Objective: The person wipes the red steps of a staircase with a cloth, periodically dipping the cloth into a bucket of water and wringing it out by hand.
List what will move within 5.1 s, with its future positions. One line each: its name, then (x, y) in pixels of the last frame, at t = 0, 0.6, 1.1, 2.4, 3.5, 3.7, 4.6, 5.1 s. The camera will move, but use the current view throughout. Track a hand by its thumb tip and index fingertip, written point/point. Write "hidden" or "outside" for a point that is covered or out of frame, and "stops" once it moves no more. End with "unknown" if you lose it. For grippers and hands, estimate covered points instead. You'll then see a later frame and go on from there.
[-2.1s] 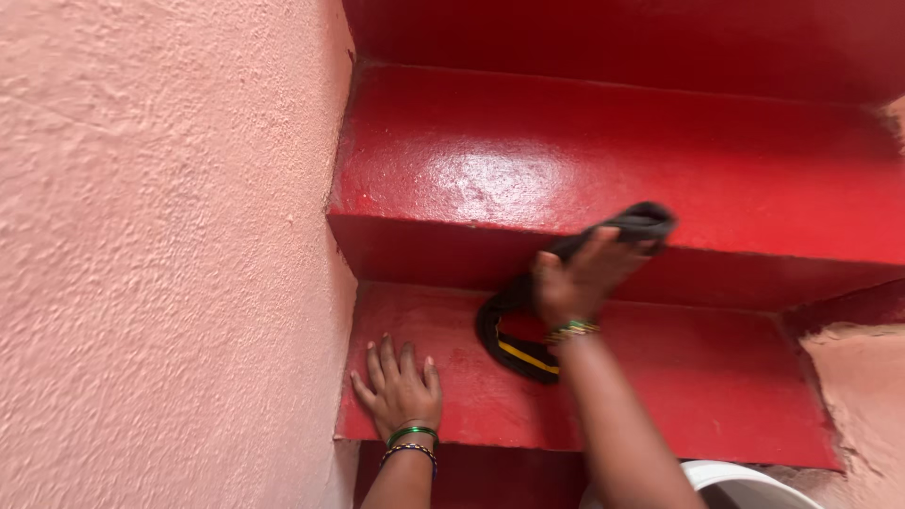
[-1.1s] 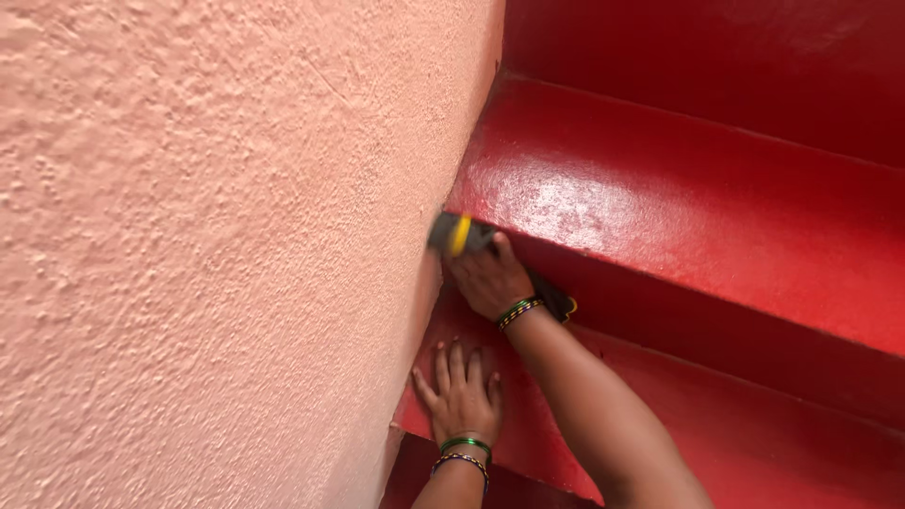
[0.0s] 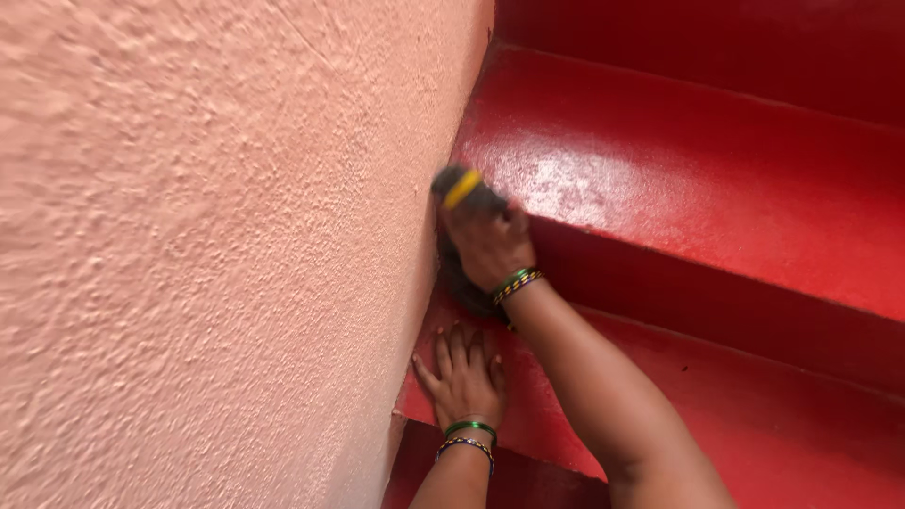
black cloth with yellow trim: (470, 226) (592, 312) (638, 323) (802, 320) (834, 352) (786, 354) (810, 422) (669, 365)
left hand: (494, 360)/(473, 331) (488, 353)/(469, 331) (481, 346)/(462, 323) (791, 242)/(796, 196) (779, 206)/(785, 173) (774, 210)/(786, 174) (758, 210)/(769, 182) (748, 215)/(759, 189)
right hand: (476, 233)/(453, 202) (584, 344)/(574, 337) (565, 293)/(553, 279) (779, 307)/(803, 277) outside (833, 341)/(889, 356) (842, 436)/(877, 428) (664, 398)/(686, 370)

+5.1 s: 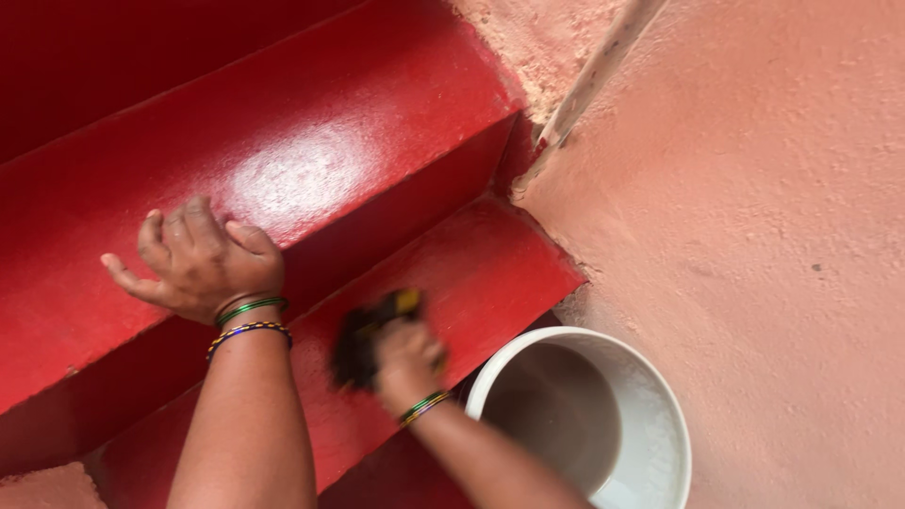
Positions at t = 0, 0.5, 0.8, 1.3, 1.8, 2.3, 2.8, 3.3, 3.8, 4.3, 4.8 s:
black cloth with yellow trim: (371, 336) (446, 288) (369, 328) (530, 282) (522, 295) (401, 332) (403, 407) (581, 398) (360, 404) (379, 348) (467, 285)
left hand: (221, 240)/(207, 215) (230, 246)/(210, 222) (224, 258)/(207, 235) (243, 240)/(214, 211) (265, 439)/(255, 432) (269, 438)/(259, 429) (269, 432)/(254, 414) (262, 420)/(251, 407) (271, 427)/(259, 411) (253, 427)/(242, 415) (294, 433)/(269, 411)
right hand: (385, 365)/(388, 326) (440, 306)/(461, 260) (354, 373)/(342, 330) (488, 321)/(514, 267) (484, 327)/(518, 269) (391, 362)/(389, 332) (441, 425)/(411, 419) (589, 404)/(576, 377) (355, 467)/(346, 425) (342, 402)/(348, 346) (434, 294)/(443, 261)

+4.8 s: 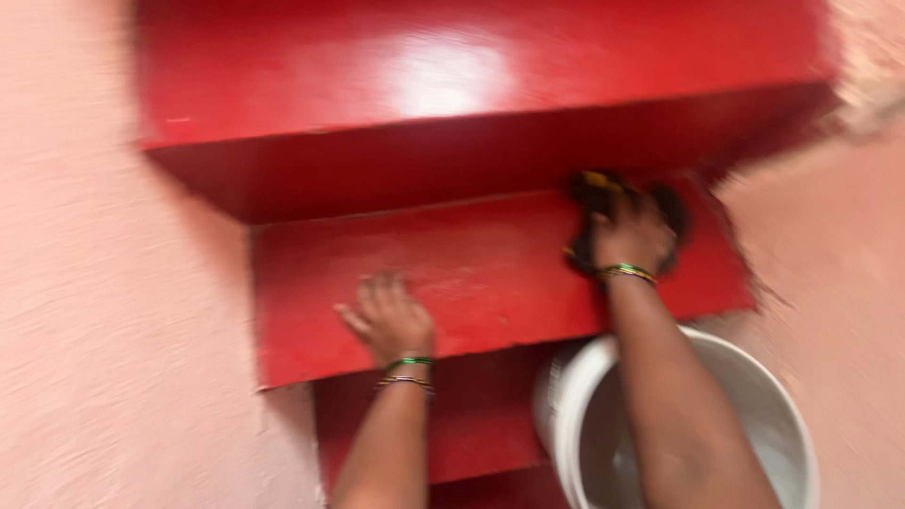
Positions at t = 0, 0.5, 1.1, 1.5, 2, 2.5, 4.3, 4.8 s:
black cloth with yellow trim: (622, 219) (389, 218) (284, 218) (247, 250) (577, 312) (693, 312) (296, 271) (440, 230)
left hand: (409, 301)/(392, 272) (393, 292)/(376, 273) (336, 425)/(320, 405) (308, 359)/(296, 341) (328, 313)/(288, 280) (333, 327)/(293, 265) (337, 387)/(315, 362) (334, 267)/(313, 254)
right hand: (583, 218)/(604, 188) (384, 271)/(362, 246) (275, 253)/(251, 210) (256, 299)/(234, 277) (580, 318)/(562, 292) (718, 304)/(710, 268) (292, 323)/(257, 304) (478, 209)/(490, 173)

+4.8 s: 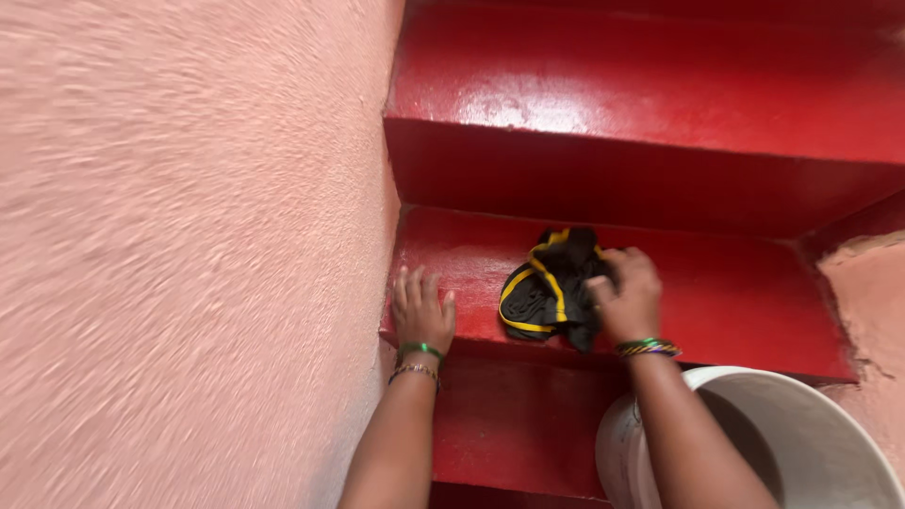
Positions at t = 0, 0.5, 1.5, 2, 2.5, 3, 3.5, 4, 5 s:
black cloth with yellow trim: (554, 287) (527, 261) (473, 238) (507, 275) outside (721, 400) (668, 441) (751, 405) (816, 350)
white plastic bucket: (742, 445) (742, 445) (742, 445) (742, 445) (799, 436) (790, 409) (815, 412) (805, 408) (881, 406)
left hand: (450, 294)/(434, 276) (436, 308)/(434, 281) (455, 301)/(452, 266) (509, 290)/(492, 265) (747, 311)/(724, 253) (707, 308)/(714, 273) (711, 307)/(719, 269) (703, 312)/(707, 276) (749, 316)/(778, 252)
right hand: (600, 278)/(619, 248) (537, 283)/(530, 257) (448, 271)/(443, 241) (541, 303)/(521, 275) outside (777, 397)/(771, 379) (659, 404)/(671, 390) (815, 397)/(849, 413) (879, 356)/(880, 338)

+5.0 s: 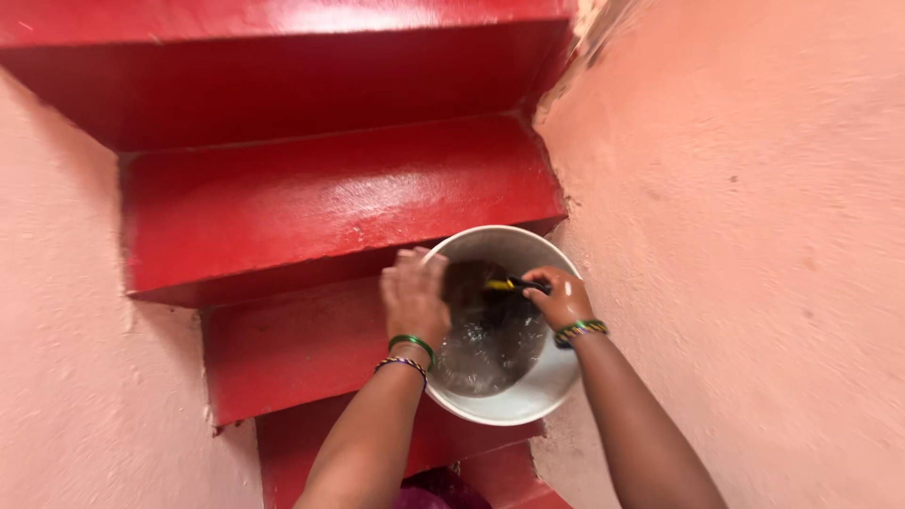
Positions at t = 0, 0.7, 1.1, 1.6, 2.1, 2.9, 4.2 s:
black cloth with yellow trim: (495, 300) (563, 316) (541, 297) (528, 304) (547, 348) (554, 341) (515, 348)
left hand: (434, 299)/(433, 254) (556, 300)/(546, 274) (488, 238)/(497, 233) (508, 287)/(539, 293) (534, 340)/(559, 357) (563, 333)/(557, 330) (533, 346)/(511, 309)
right hand: (527, 292)/(529, 279) (557, 328)/(570, 289) (568, 308)/(571, 271) (520, 307)/(544, 267) (565, 317)/(522, 287) (596, 263)/(549, 250) (526, 314)/(530, 292)

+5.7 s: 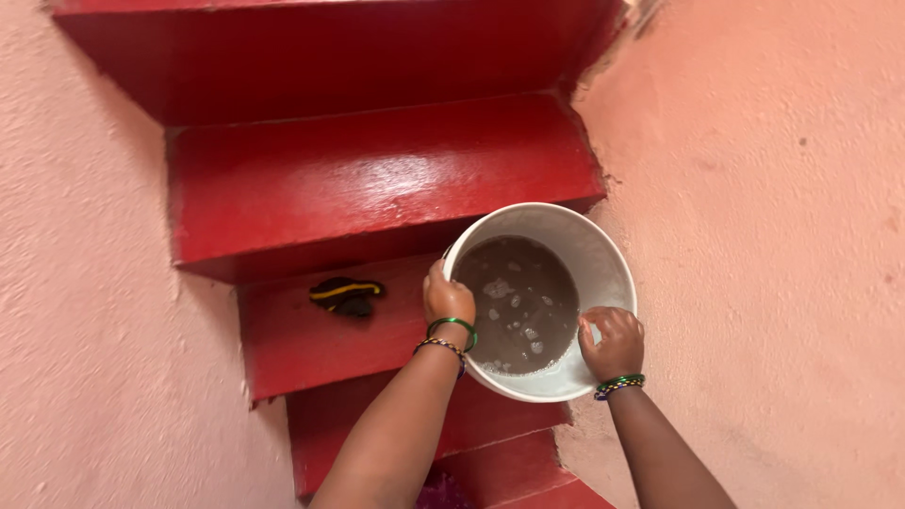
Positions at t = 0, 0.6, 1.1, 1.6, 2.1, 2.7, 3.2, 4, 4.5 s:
black cloth with yellow trim: (346, 296) (346, 296) (346, 296) (346, 296) (346, 296) (346, 296) (397, 337) (578, 430) (672, 384)
white plastic bucket: (537, 303) (577, 303) (633, 450) outside (630, 459) (583, 487) stops
left hand: (451, 281)/(442, 259) (441, 238)/(444, 219) (469, 320)/(463, 278) (501, 401)/(513, 358) (486, 381)/(485, 340) (409, 309)/(402, 275) (381, 326)/(379, 307) (506, 359)/(510, 325) (642, 296)/(648, 228)
right hand: (585, 320)/(589, 315) (622, 279)/(650, 259) (656, 371)/(660, 339) (684, 447)/(711, 413) (656, 449)/(657, 405) (590, 441)/(594, 402) (504, 396)/(492, 380) (655, 378)/(635, 352) (782, 293)/(786, 236)

